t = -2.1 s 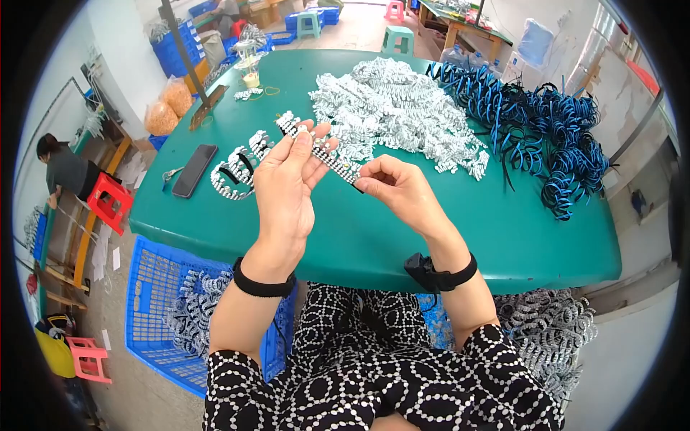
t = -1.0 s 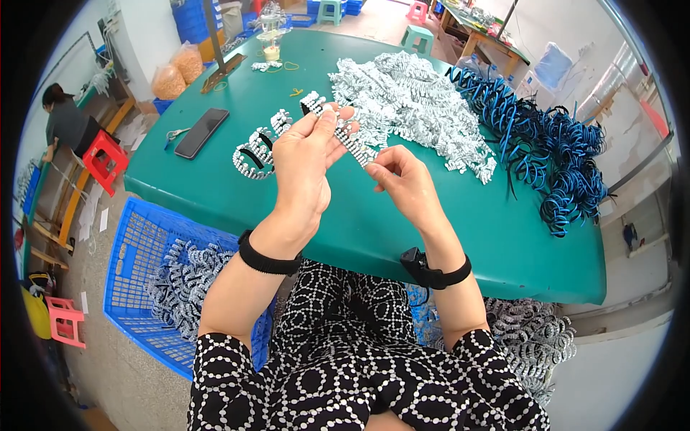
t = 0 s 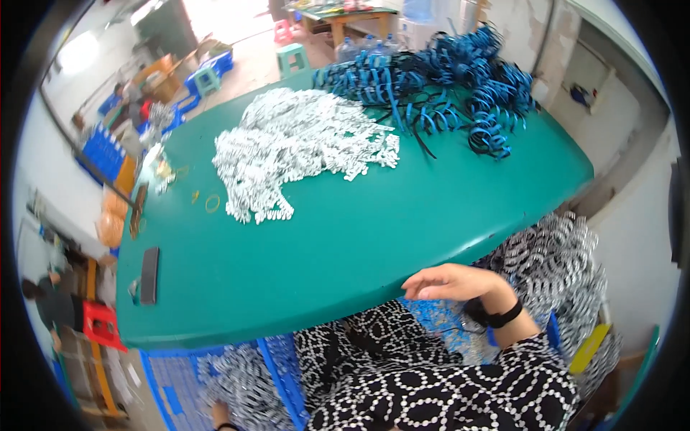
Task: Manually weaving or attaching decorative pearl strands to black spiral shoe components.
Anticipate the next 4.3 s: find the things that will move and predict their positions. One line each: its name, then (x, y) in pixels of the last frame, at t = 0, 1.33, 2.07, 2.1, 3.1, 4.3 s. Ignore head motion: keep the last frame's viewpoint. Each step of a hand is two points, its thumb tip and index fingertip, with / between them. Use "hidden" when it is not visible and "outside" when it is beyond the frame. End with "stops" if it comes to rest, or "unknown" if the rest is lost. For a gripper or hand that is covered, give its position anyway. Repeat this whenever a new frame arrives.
black spiral with blue backing: hidden (484, 162) (487, 208) (478, 211) (307, 257) (245, 266)
black spiral with blue backing: hidden (483, 166) (481, 211) (473, 213) (319, 263) (277, 268)
black spiral strip: hidden (469, 154) (379, 175) stops
left hand: (213, 395)/(212, 394) (199, 276)/(207, 269) (421, 236)/(447, 225) (415, 236)/(439, 227) (301, 291)/(299, 273) (261, 289)/(265, 274)
right hand: (422, 296)/(406, 288) (476, 187)/(475, 184) (486, 239)/(485, 221) (493, 231)/(491, 216) (414, 269)/(405, 248) (292, 262)/(280, 228)

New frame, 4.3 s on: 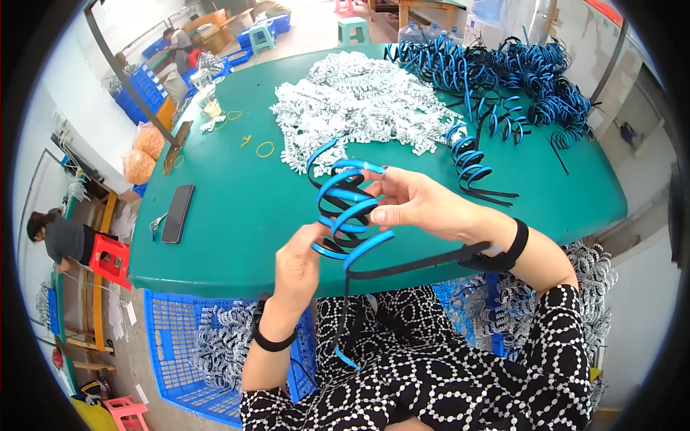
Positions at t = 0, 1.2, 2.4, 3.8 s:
black spiral with blue backing: (343, 205) (246, 198) (213, 142) (213, 142)
black spiral with blue backing: (347, 221) (418, 228) (312, 193) (343, 184)
black spiral strip: (468, 162) (468, 162) (468, 162) (474, 198)
left hand: (320, 241)/(330, 225) (236, 205)/(246, 196) (304, 188)/(299, 170) (332, 185)/(341, 185)
right hand: (374, 217)/(358, 181) (434, 213)/(425, 205) (459, 194)/(456, 161) (510, 201)/(507, 189)

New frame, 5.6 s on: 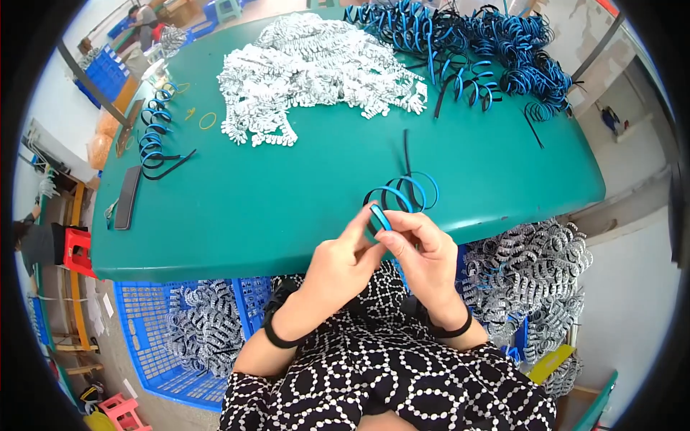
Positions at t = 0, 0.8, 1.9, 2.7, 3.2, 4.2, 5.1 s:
black spiral strip: (399, 197) (427, 210) (446, 212) (431, 198) (429, 198) (440, 204) (425, 181)
left hand: (374, 244)/(374, 223) (404, 256)/(413, 263) (440, 266)/(442, 266) (443, 252)/(446, 248) (441, 254)/(444, 251) (429, 251)/(422, 257) (411, 224)/(429, 195)
right hand: (382, 237)/(386, 215) (424, 265)/(422, 248) (456, 262)/(454, 254) (459, 254)/(461, 246) (460, 247)/(461, 242) (449, 246)/(452, 240) (468, 206)/(464, 206)

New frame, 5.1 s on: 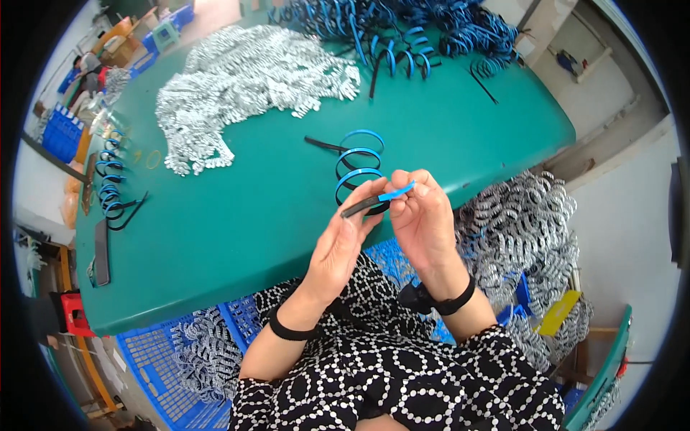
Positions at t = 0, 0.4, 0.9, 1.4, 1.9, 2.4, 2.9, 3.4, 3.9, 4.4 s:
black spiral strip: (359, 170) (306, 183) (250, 264) (149, 251) (175, 210) (129, 189) (213, 201) (177, 223) (266, 284) (259, 253)
blue backing tape: (397, 193) (340, 223) (323, 243) (307, 236) (385, 181) (436, 200) (299, 252) hidden hidden hidden
left hand: (353, 220)/(371, 183) (307, 216)/(335, 198) (152, 246)/(173, 209) (127, 240)/(128, 211) (114, 220)/(111, 191) (92, 212)/(83, 184) (150, 212)/(142, 178) (130, 240)/(120, 200) (233, 286)/(228, 215) (240, 287)/(252, 236)
right hand: (416, 185)/(411, 186) (382, 218)/(381, 222) (389, 270)/(393, 269) (495, 172)/(501, 187) (539, 191)/(535, 188) (561, 210)/(557, 208) (363, 232)/(360, 215) (409, 224)/(406, 231) (405, 220)/(395, 222) (266, 163)/(265, 199)

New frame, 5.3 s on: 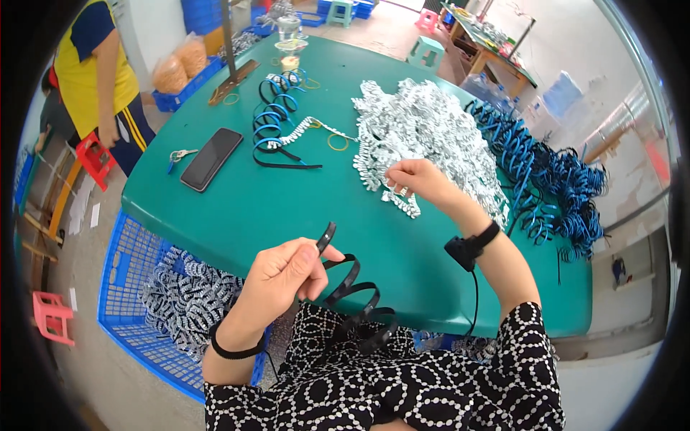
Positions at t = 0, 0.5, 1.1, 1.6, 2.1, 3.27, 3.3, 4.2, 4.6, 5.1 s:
black spiral strip: (354, 293) (321, 283) (339, 210) (361, 252) (298, 274) (333, 213) (328, 209) (325, 209) (322, 205) (318, 201)
white pearl strand: (318, 126) (364, 128) (471, 262) (485, 292) (485, 292) (491, 273) (489, 272) (489, 275) (490, 282) (447, 285)
left hand: (320, 249)/(339, 265) (270, 249)/(303, 246) (289, 220)/(298, 191) (297, 273)/(305, 234) (235, 293)/(250, 258) (291, 227)/(299, 204) (287, 226)/(294, 203) (293, 223)/(293, 203) unknown
right hand: (394, 174)/(388, 178) (413, 115)/(412, 114) (464, 303)/(464, 301) (486, 239)/(486, 241) (491, 194)/(486, 199) (497, 248)/(495, 252) (496, 247)/(494, 252) (503, 250)/(497, 254) (510, 262)/(510, 258) (465, 296)/(469, 288)

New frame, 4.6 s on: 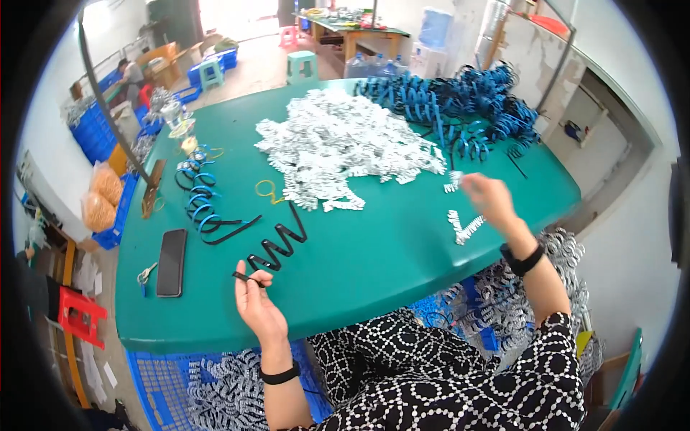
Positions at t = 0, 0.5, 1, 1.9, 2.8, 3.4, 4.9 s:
black spiral strip: (272, 248) (267, 247) (275, 247) (439, 137) (439, 164) (451, 168) (445, 165)
white pearl strand: (460, 215) (424, 244) (423, 246) (478, 218) (459, 220) (461, 217) (449, 218)
right hand: (465, 188)/(463, 185) (446, 241)/(445, 233) (428, 199)/(430, 193) (482, 179)/(476, 176) (460, 158)/(454, 154) (461, 162)/(463, 158) (460, 148)/(452, 150)

